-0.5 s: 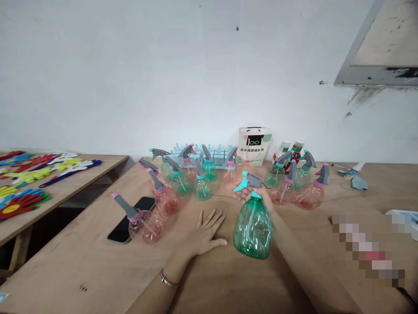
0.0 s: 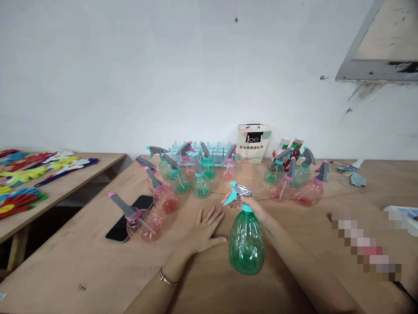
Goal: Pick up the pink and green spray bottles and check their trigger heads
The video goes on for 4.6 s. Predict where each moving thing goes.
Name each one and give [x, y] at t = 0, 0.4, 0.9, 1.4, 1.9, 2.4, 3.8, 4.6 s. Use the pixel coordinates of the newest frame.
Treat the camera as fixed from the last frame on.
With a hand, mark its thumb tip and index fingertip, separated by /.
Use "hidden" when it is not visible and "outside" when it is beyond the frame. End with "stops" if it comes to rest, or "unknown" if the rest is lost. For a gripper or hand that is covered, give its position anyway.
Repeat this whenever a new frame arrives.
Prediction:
green spray bottle: [246, 235] [252, 238] [245, 233] [243, 230] [276, 212] [331, 221] stops
pink spray bottle: [145, 223] [145, 223] [145, 223] [145, 223] [145, 223] [145, 223] [233, 224] [255, 232]
right hand: [240, 196]/[229, 201] [243, 193]/[234, 204] [242, 195]/[233, 203] [243, 194]/[234, 199] [281, 183]/[271, 181] [350, 201]/[345, 192] [223, 210]/[221, 187] [252, 183]/[236, 187]

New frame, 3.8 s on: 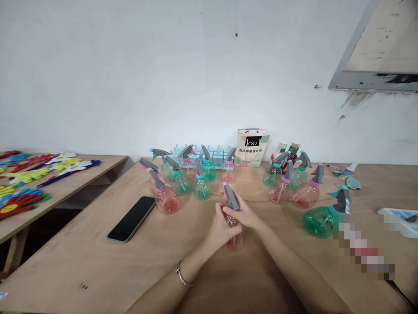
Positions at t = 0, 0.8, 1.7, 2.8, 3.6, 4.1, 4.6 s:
pink spray bottle: [233, 223] [254, 227] [251, 240] [238, 238] [350, 264] [348, 251] [341, 246]
pale green spray bottle: [201, 186] [203, 180] [208, 205] [207, 205] [209, 206] [209, 206] [216, 210]
left hand: [240, 224]/[228, 210] [211, 187]/[200, 175] [215, 215]/[207, 198] [214, 215]/[207, 198] [216, 215]/[207, 198] [216, 216]/[207, 198] [222, 224]/[212, 201]
right hand: [223, 210]/[221, 188] [251, 183]/[235, 188] [244, 196]/[231, 204] [240, 196]/[229, 205] [365, 246]/[386, 240] [342, 236]/[388, 238] [255, 230]/[262, 210]

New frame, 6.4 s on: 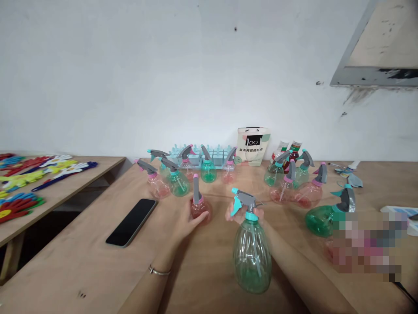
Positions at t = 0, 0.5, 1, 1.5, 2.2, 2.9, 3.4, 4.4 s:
pale green spray bottle: [251, 249] [244, 242] [242, 238] [264, 221] [297, 211] stops
pink spray bottle: [199, 205] [199, 206] [199, 206] [199, 206] [199, 206] [224, 221] [238, 227] [250, 235]
pale green spray bottle: [178, 181] [178, 181] [178, 181] [178, 181] [178, 181] [178, 181] [178, 181] [201, 204]
left hand: [205, 211]/[199, 196] [205, 211]/[199, 197] [206, 211]/[200, 197] [205, 211]/[199, 197] [205, 211]/[199, 196] [228, 240]/[223, 206] [198, 202]/[186, 188] [204, 209]/[197, 196]
right hand: [255, 209]/[234, 214] [251, 208]/[229, 210] [248, 208]/[229, 200] [264, 199]/[259, 196] [300, 192]/[312, 188] [223, 219]/[228, 187] [233, 204]/[227, 194] [252, 191]/[236, 188]

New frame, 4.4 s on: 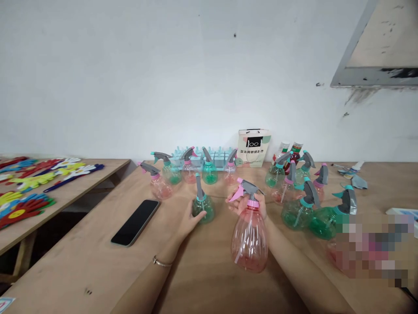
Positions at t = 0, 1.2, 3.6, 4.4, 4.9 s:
pink spray bottle: [250, 235] [238, 238] [315, 242] stops
pale green spray bottle: [202, 205] [204, 208] [209, 207] [235, 216] [241, 231]
left hand: [205, 210]/[199, 198] [206, 215]/[202, 199] [215, 222]/[208, 201] [210, 217]/[216, 208] [226, 174]/[222, 166]
right hand: [251, 192]/[235, 189] [238, 195]/[234, 197] unknown

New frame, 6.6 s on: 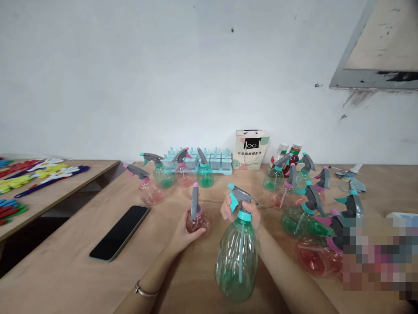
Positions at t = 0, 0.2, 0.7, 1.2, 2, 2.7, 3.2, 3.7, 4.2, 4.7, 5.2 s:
pale green spray bottle: [238, 253] [234, 221] [252, 192] [256, 173] stops
pink spray bottle: [196, 218] [197, 218] [199, 222] [199, 222] [222, 229] [243, 238] [240, 243] [237, 253] [240, 259] [231, 254] [253, 193]
green spray bottle: [204, 174] [204, 174] [204, 174] [204, 174] [204, 174] [203, 173] [200, 187] [192, 208] stops
left hand: [205, 227]/[198, 210] [205, 227]/[198, 211] [207, 231]/[202, 213] [206, 231]/[203, 212] [228, 247]/[217, 211] [211, 174]/[198, 164] [207, 192]/[196, 181] [200, 215]/[191, 200] [200, 216]/[191, 199] stops
right hand: [242, 201]/[222, 200] [240, 188]/[236, 187] [251, 178]/[257, 172] [248, 175]/[264, 169] [213, 227]/[211, 198] [240, 188]/[224, 198] [245, 206]/[223, 203] [238, 208]/[221, 208] [234, 205]/[216, 209] [228, 207]/[218, 212] [252, 178]/[256, 172]

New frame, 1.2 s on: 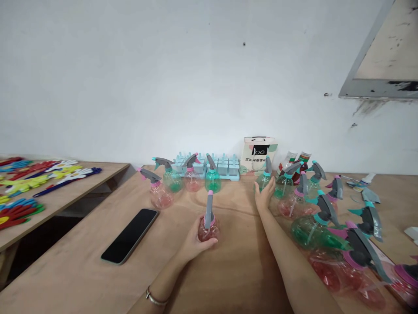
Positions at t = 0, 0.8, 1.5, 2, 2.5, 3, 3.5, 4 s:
pink spray bottle: [208, 229] [232, 238] [255, 248] [255, 254] [252, 264] [255, 271] [244, 264] [262, 201]
green spray bottle: [212, 179] [212, 179] [212, 179] [209, 193] [202, 214] stops
left hand: [216, 239]/[212, 219] [238, 256]/[226, 218] [218, 180]/[206, 170] [215, 198]/[204, 186] [209, 221]/[200, 206] [209, 222]/[200, 204] stops
right hand: [256, 182]/[271, 176] [225, 235]/[222, 205] [251, 196]/[235, 206] [259, 215]/[235, 211] [252, 217]/[234, 216] [248, 213]/[228, 216] [242, 215]/[230, 220] [262, 186]/[265, 179]

